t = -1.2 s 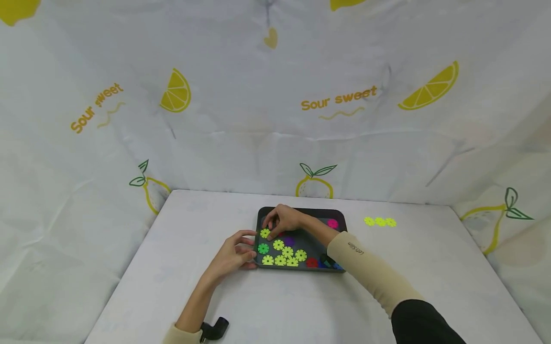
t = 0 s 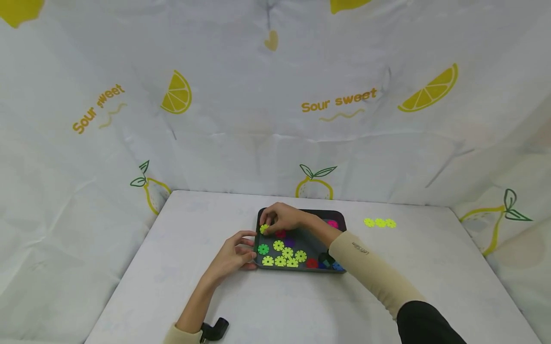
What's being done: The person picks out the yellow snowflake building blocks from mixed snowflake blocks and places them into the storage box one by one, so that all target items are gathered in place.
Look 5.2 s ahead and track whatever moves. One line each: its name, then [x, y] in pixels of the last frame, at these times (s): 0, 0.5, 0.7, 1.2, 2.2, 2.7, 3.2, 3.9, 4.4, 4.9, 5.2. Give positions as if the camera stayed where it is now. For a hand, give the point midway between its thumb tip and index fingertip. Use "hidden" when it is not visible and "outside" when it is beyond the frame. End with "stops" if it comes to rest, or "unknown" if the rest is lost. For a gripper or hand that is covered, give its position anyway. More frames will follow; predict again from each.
yellow snowflake block: [264, 229] [279, 207] [295, 201] [339, 199] [402, 218] stops
right hand: [269, 232] [283, 208] [299, 202] [345, 200] [408, 217] [410, 219] [375, 204] [309, 209] [285, 231] [278, 238] [274, 239]

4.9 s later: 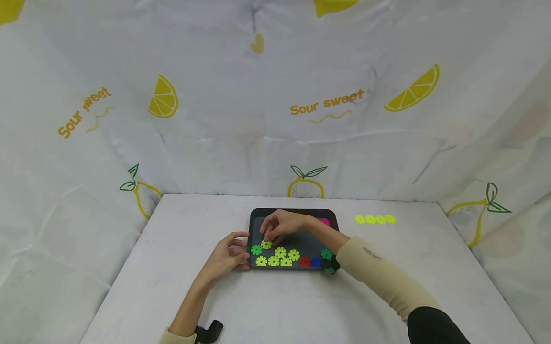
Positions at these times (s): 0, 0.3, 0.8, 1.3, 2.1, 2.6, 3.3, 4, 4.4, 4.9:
yellow snowflake block: [266, 245] [264, 244] [257, 233] stops

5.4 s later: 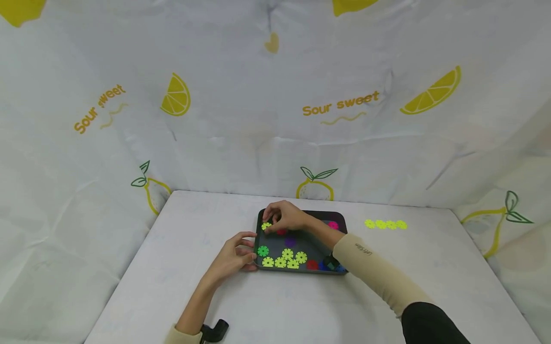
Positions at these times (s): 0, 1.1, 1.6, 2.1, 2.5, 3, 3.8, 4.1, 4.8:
yellow snowflake block: [266, 226] [332, 200] [362, 213] [370, 228] [376, 228] [404, 222] hidden hidden [416, 229]
right hand: [271, 227] [340, 200] [369, 215] [377, 230] [384, 231] [411, 223] [408, 215] [376, 207] [306, 233]

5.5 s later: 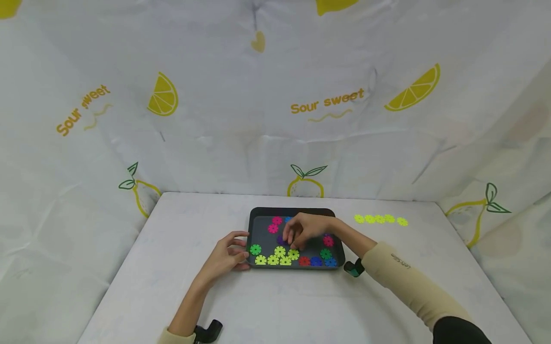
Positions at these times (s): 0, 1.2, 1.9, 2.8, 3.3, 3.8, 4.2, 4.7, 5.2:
yellow snowflake block: [294, 254] [280, 240] [280, 240] [268, 236] [261, 230] stops
right hand: [296, 247] [289, 242] [285, 238] [275, 236] [268, 229] [267, 230] [266, 230] [263, 232] [262, 233]

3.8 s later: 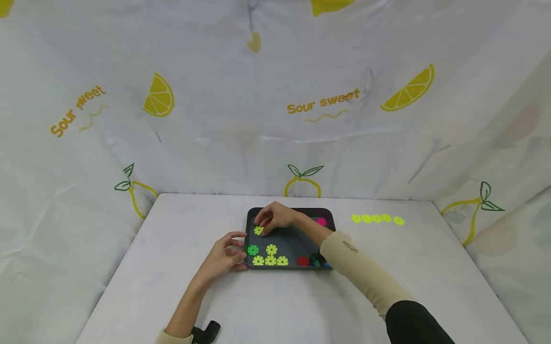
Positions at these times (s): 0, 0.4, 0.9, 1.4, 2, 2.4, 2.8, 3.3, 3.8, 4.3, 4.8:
yellow snowflake block: [258, 230] [255, 230] [255, 232] [255, 232] [254, 232] [254, 232] [254, 233] [256, 222] [279, 198] [322, 192] [350, 212]
right hand: [264, 230] [263, 230] [260, 232] [260, 233] [259, 233] [259, 233] [259, 235] [261, 223] [284, 200] [327, 193] [356, 212]

